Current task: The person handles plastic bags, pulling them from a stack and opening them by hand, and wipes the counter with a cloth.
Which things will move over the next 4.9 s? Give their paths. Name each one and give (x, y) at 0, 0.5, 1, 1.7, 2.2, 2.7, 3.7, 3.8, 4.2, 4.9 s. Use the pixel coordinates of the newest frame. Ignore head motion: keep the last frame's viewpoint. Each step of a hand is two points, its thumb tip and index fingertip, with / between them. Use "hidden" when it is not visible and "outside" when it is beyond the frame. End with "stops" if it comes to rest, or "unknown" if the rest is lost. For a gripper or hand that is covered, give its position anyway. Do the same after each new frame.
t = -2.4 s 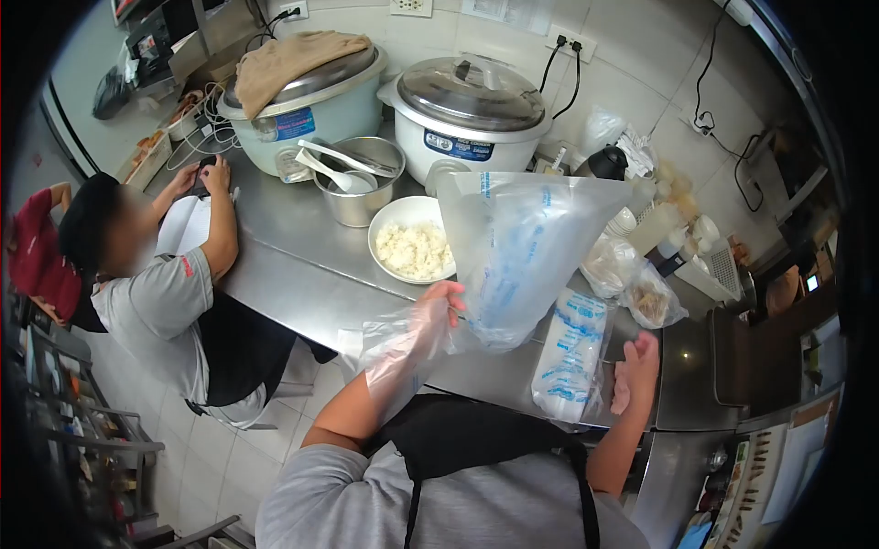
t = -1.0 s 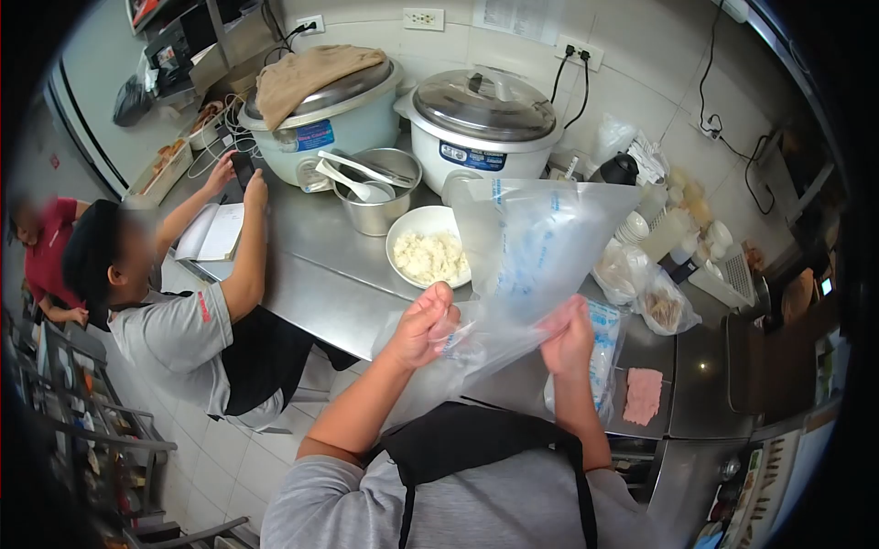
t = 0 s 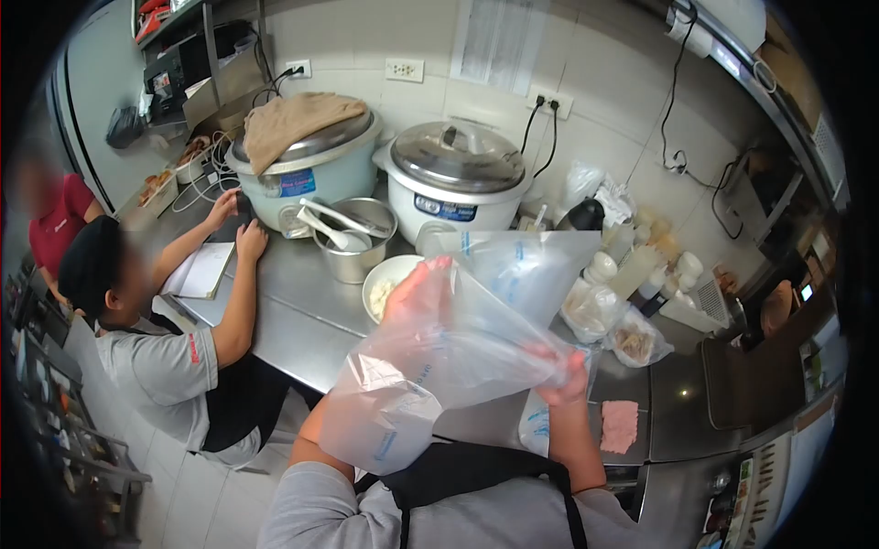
clear plastic bag with blue print: (433, 371) (525, 278) (514, 303) (511, 312) (512, 306) (513, 301) (504, 315) stops
left hand: (424, 261)/(443, 258) (490, 253)/(503, 246) (469, 332)/(468, 340) (455, 358)/(461, 354) (452, 334)/(457, 334) (466, 336)/(468, 340) (473, 371)/(479, 343) (471, 372)/(475, 344) (455, 388)/(454, 361) (389, 355)/(380, 325)
right hand: (581, 351)/(549, 353) (582, 248)/(559, 245) (527, 324)/(513, 326) (519, 355)/(508, 350) (528, 332)/(515, 334) (518, 306)/(509, 309) (536, 341)/(516, 333) (535, 336)/(514, 331) (550, 366)/(549, 356) (476, 441)/(468, 438)

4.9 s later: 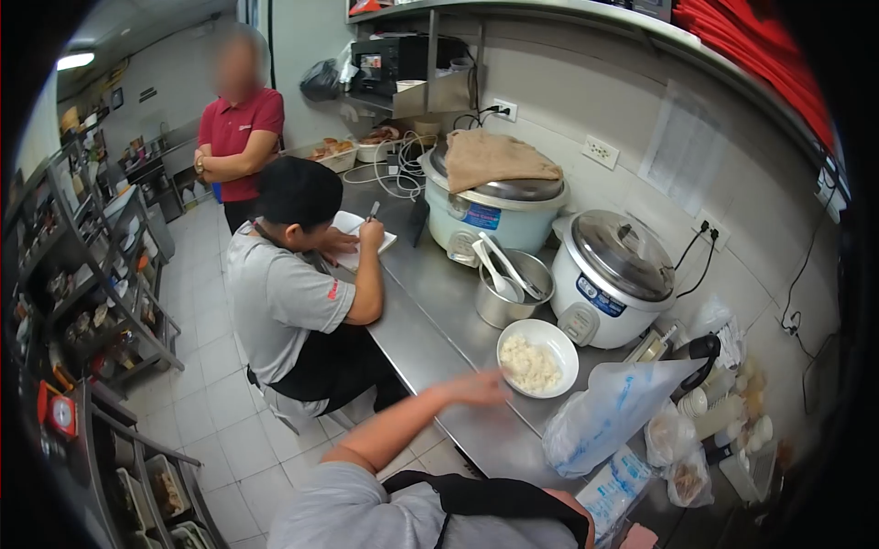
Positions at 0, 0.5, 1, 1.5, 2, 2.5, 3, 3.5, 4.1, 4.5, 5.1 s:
clear plastic bag with blue print: hidden hidden hidden hidden hidden hidden (548, 510) (500, 449) (448, 440) (421, 447) (451, 462)
flat pack of plastic bags: (614, 491) (614, 491) (614, 491) (614, 491) (614, 491) (620, 495) (630, 503) (606, 497) (599, 502) stops
left hand: (506, 399)/(509, 372) (410, 311)/(402, 258) (506, 444)/(519, 416) (515, 499)/(528, 476) (529, 527)/(541, 509) (566, 538)/(579, 524) (570, 514)/(580, 501) (503, 418)/(505, 420) (424, 434)/(422, 422) (420, 423)/(420, 418) (351, 373)/(330, 321)
right hand: (534, 502)/(526, 497) (520, 497)/(516, 488) (563, 534)/(586, 506) (572, 525)/(588, 506) (571, 533)/(585, 517) (570, 531)/(579, 527) (551, 536)/(560, 515) (551, 520)/(605, 497) (454, 441)/(455, 433) (485, 451)/(484, 450) (508, 454)/(509, 456)

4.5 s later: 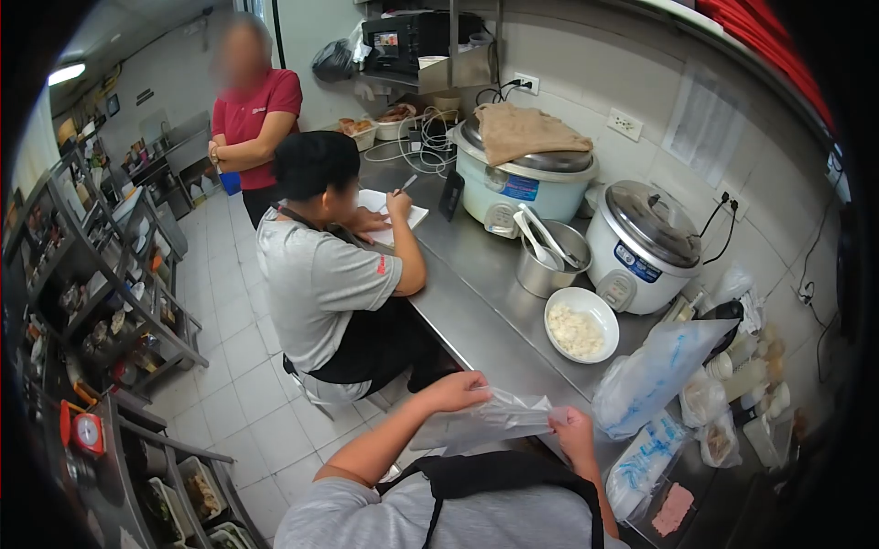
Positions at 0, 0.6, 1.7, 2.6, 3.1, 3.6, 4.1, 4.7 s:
clear plastic bag with blue print: (488, 420) (517, 432) (518, 399) (496, 411) (478, 405) (496, 393) (543, 434) (587, 435)
left hand: (486, 395)/(483, 391) (422, 351)/(394, 300) (487, 368)/(476, 338) (484, 392)/(479, 383) (471, 385)/(465, 374) (549, 439)/(572, 423) (609, 446)/(607, 442) (637, 432)/(634, 427)
right hand: (550, 417)/(548, 417) (571, 418)/(570, 421) (572, 392)/(569, 395) (528, 414)/(530, 400) (519, 418)/(517, 418) (555, 429)/(561, 433) (679, 467)/(678, 467) (682, 464)/(690, 456)

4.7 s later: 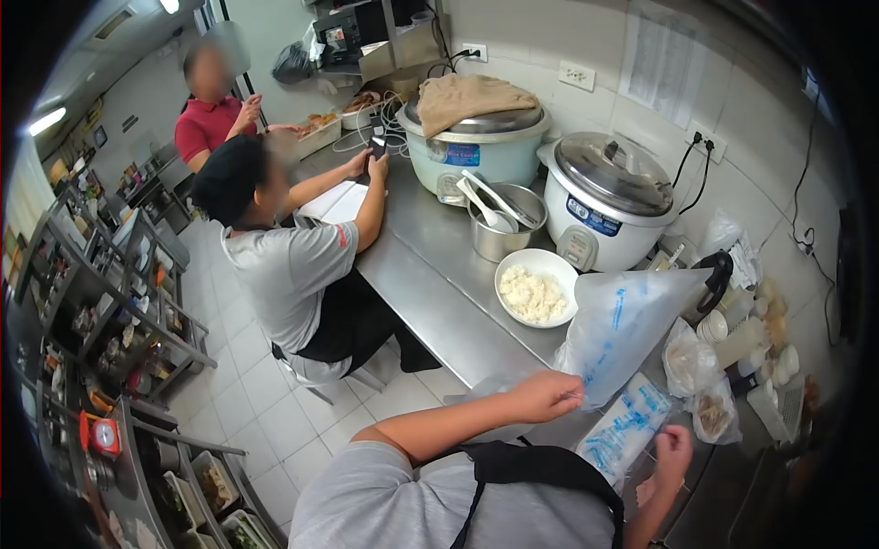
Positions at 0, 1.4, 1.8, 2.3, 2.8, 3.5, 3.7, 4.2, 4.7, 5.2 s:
clear plastic bag with blue print: (515, 405) (606, 414) (574, 363) (619, 332) (616, 323) (618, 320) stops
pink cloth: (646, 491) (646, 491) (646, 491) (646, 491) (646, 491) (646, 491) (646, 491) (646, 491) (646, 491) (660, 477)
left hand: (577, 404)/(574, 399) (579, 401)/(564, 404) (589, 260)/(612, 273) (586, 329)/(598, 327) (580, 341)/(586, 341) (577, 339)/(577, 336) (570, 342)/(565, 329) (595, 376)/(595, 320) (564, 376)/(571, 341) (539, 379)/(548, 369)
right hand: (655, 443)/(665, 434) (707, 391)/(696, 391) (671, 358)/(658, 356) (659, 317)/(649, 311) (640, 340)/(629, 336) (629, 345)/(625, 341) (654, 342)/(649, 336) (608, 369)/(609, 351) (621, 385)/(637, 371) (657, 471)/(665, 465)

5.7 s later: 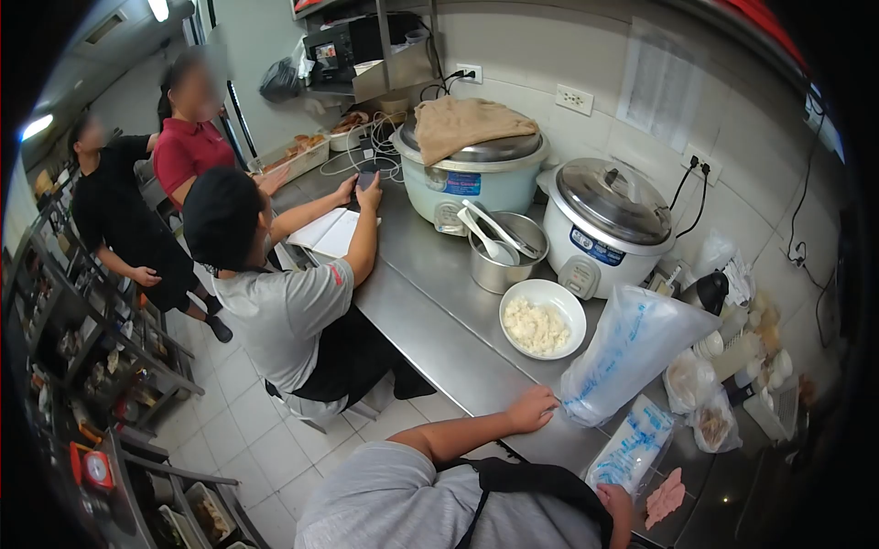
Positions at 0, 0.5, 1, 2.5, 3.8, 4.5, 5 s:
clear plastic bag with blue print: hidden hidden hidden (613, 464) (520, 398) (454, 320) (466, 332)
left hand: (549, 414)/(554, 406) (548, 414)/(553, 407) (569, 452)/(583, 440) (621, 444)/(618, 446) (501, 339)/(493, 332) (474, 323)/(487, 321) (464, 333)/(477, 328)
right hand: (601, 497)/(603, 490) (600, 487)/(608, 480) (606, 481)/(608, 479) (596, 480)/(635, 458) (528, 352)/(528, 350) (552, 389)/(575, 339) (555, 366)/(538, 361)

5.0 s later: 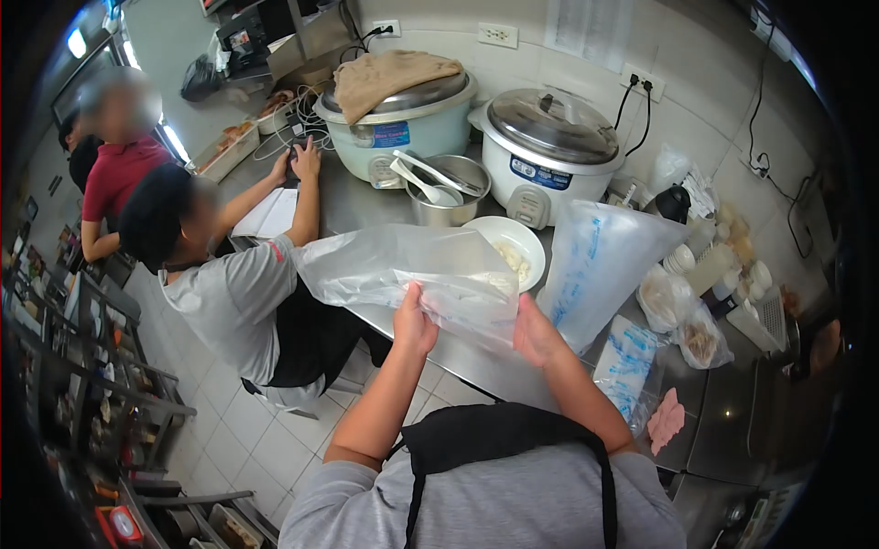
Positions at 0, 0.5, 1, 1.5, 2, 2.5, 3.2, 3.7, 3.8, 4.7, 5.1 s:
clear plastic bag with blue print: (415, 281) (422, 326) (400, 338) (416, 336) (407, 320) (409, 333) (388, 362) (420, 344) (442, 328) (587, 281) (587, 284)
left hand: (413, 283)/(426, 276) (446, 365)/(455, 380) (466, 340)/(462, 340) (445, 330)/(429, 309) (382, 300)/(400, 286) (350, 339)/(395, 306) (425, 322)/(454, 320) (433, 296)/(439, 298) (440, 291)/(453, 293) (550, 300)/(558, 304) (547, 302)/(543, 297)
right hand: (515, 300)/(497, 298) (492, 332)/(493, 338) (466, 347)/(466, 348) (449, 383)/(446, 378) (490, 322)/(476, 324) (502, 314)/(495, 314) (500, 328)/(492, 329) (520, 356)/(516, 366) (572, 323)/(556, 330) (596, 314)/(579, 326) (603, 308)/(589, 315)

